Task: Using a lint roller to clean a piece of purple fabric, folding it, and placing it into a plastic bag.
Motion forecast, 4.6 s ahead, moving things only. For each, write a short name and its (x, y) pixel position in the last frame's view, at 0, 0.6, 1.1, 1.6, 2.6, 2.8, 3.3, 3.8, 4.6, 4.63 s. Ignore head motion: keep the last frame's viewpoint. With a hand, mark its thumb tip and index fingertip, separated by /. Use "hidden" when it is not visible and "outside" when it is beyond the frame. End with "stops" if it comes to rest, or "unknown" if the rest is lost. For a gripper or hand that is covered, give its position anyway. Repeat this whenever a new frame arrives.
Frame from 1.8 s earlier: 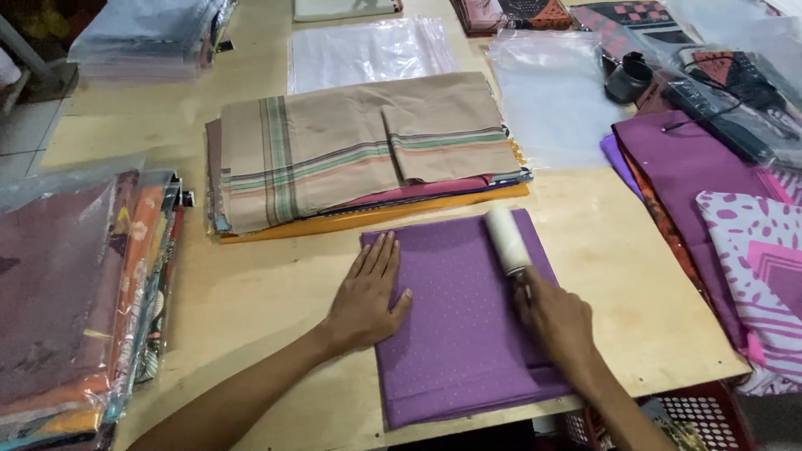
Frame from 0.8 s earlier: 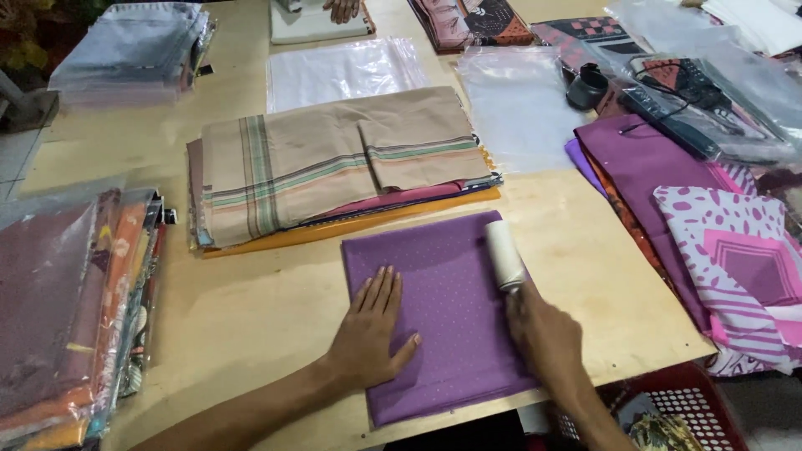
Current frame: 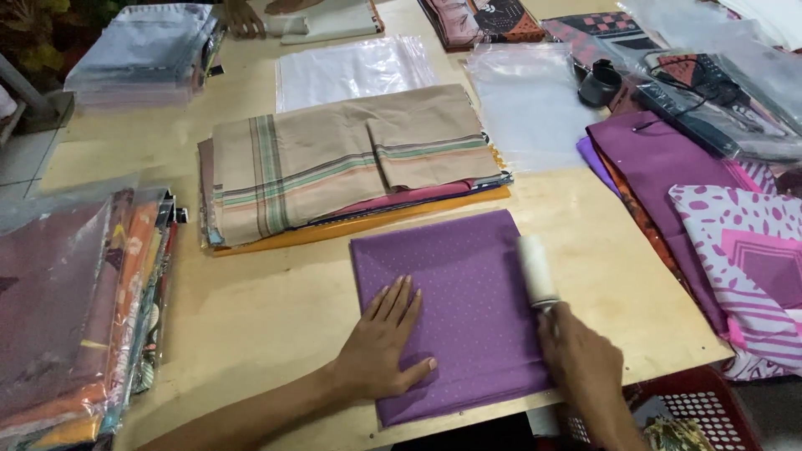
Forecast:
white lint roller: (541, 291) (510, 334) (486, 349) (540, 334) (568, 335) (511, 361) (566, 346) (471, 382) (540, 309) (539, 310)
left hand: (437, 361)/(422, 291) (439, 376)/(432, 298) (445, 374)/(425, 281) (447, 383)/(446, 304) (445, 383)/(447, 303) (448, 385)/(439, 290) (444, 390)/(449, 304) (446, 390)/(439, 289) (536, 394)/(568, 358) (537, 393)/(571, 360)
right hand: (536, 322)/(552, 328) (514, 372)/(519, 355) (493, 387)/(503, 375) (535, 371)/(549, 361) (560, 366)/(575, 371) (513, 399)/(524, 385) (563, 375)/(573, 376) (483, 416)/(487, 390) (563, 323)/(556, 307) (561, 324)/(554, 307)

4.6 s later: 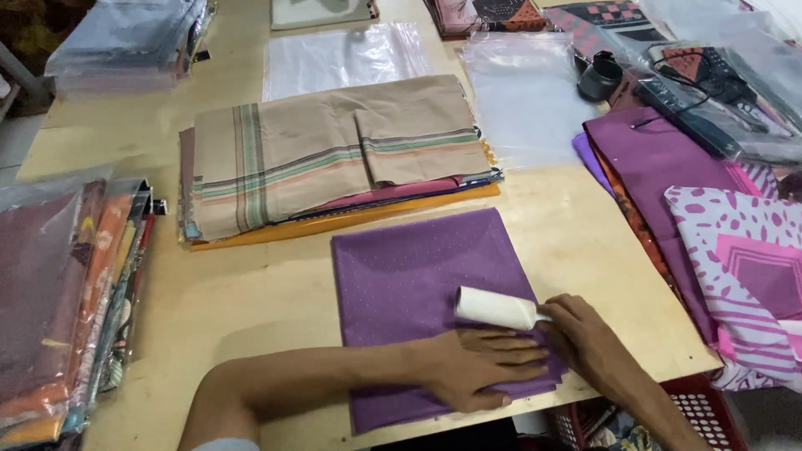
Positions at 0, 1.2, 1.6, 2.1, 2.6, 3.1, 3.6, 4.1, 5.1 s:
white lint roller: (520, 314) (492, 315) (485, 228) (506, 322) (497, 226) (465, 313) (450, 256) (440, 272) (414, 285)
left hand: (511, 402)/(548, 368) (508, 402)/(550, 372) (507, 401)/(547, 372) (509, 406)/(548, 373) (508, 406)/(546, 373) (467, 400)/(505, 367) (443, 409)/(480, 383) (443, 413)/(481, 391) (445, 413)/(483, 392)
right hand: (542, 330)/(535, 311) (519, 319)/(510, 312) (504, 240)/(499, 234) (534, 315)/(521, 318) (518, 234)/(511, 230) (492, 321)/(480, 306) (472, 268)/(466, 264) (471, 264)/(462, 281) (441, 281)/(432, 286)

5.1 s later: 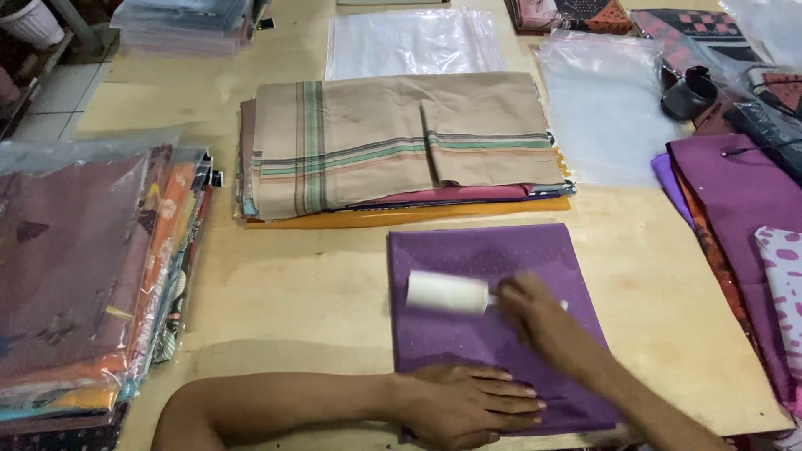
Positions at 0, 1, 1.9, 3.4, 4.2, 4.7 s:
white lint roller: (472, 296) (452, 258) (529, 252) (552, 266) (546, 266) (471, 278)
left hand: (497, 438)/(540, 422) (497, 441)/(541, 421) (440, 312)/(422, 255) (458, 220)/(467, 212) (367, 214)/(373, 176) (425, 285)/(416, 239)
right hand: (503, 297)/(492, 300) (472, 280)/(467, 270) (531, 289)/(539, 281) (550, 301)/(557, 293) (540, 299)/(549, 298) (476, 317)/(479, 303)

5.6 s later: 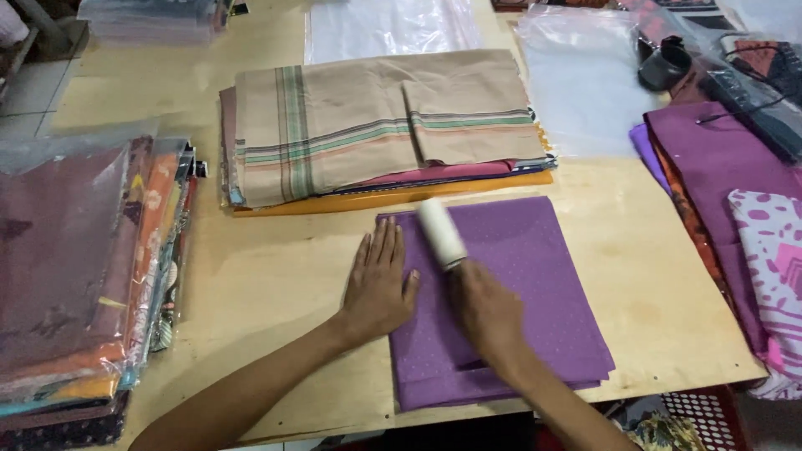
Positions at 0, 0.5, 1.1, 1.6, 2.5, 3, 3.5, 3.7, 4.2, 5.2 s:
white lint roller: (450, 251) (514, 243) (525, 259) (453, 309) (466, 348) (579, 325) (467, 379) (529, 356) (535, 363) (467, 401)
left hand: (415, 276)/(401, 231) (416, 278)/(402, 229) (420, 297)/(410, 246) (439, 327)/(411, 256) (454, 354)/(433, 265) (459, 366)/(453, 287) (460, 400)/(445, 279) (461, 393)/(461, 297) (457, 407)/(462, 296) (454, 416)/(457, 289)
right hand: (462, 289)/(459, 265) (514, 277)/(523, 275) (526, 296)/(528, 293) (462, 340)/(470, 333) (473, 380)/(481, 377) (572, 356)/(581, 364) (477, 417)/(476, 405) (524, 390)/(534, 391) (531, 402)/(536, 394) (496, 429)/(495, 419)

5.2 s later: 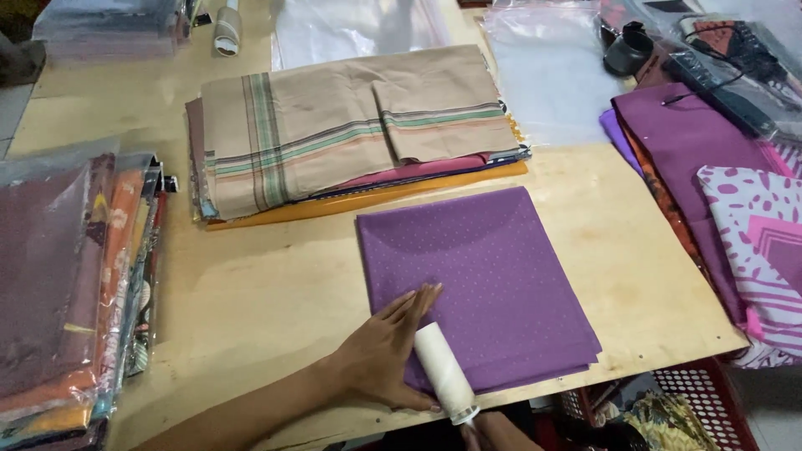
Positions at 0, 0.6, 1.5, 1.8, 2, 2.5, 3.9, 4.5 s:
white lint roller: (457, 398) (624, 324) (551, 195) (583, 188) (597, 188) (607, 195) stops
folded purple dotted fabric: (470, 294) (470, 294) (470, 294) (470, 294) (470, 294) (473, 300) (470, 288) (486, 293)
left hand: (440, 414)/(433, 287) (464, 412)/(485, 340) (551, 394)/(580, 348) (521, 347)/(531, 302) (432, 321)/(427, 277) (405, 361)/(409, 319) (413, 348)/(424, 333) (406, 329)/(409, 314)
right hand: (490, 424)/(488, 414) (627, 363)/(636, 358) (564, 210)/(566, 214) (596, 204)/(601, 203) (612, 208)/(618, 207) (430, 358)/(426, 329) (529, 357)/(522, 322) (618, 326)/(599, 289)

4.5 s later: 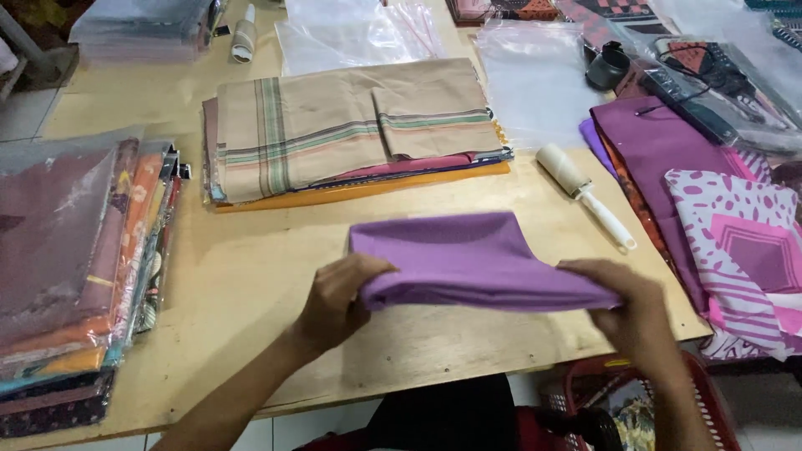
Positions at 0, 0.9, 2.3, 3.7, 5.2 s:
folded purple dotted fabric: (464, 266) (443, 285) (447, 286) (437, 292) (440, 286)
left hand: (387, 284)/(391, 272) (359, 219)/(350, 213) (363, 214)/(359, 207) (478, 204)/(483, 193) (452, 243)/(448, 210)
right hand: (581, 299)/(564, 263) (481, 198)/(496, 184) (474, 194)/(480, 192) (500, 289)/(516, 276) (457, 300)/(469, 256)

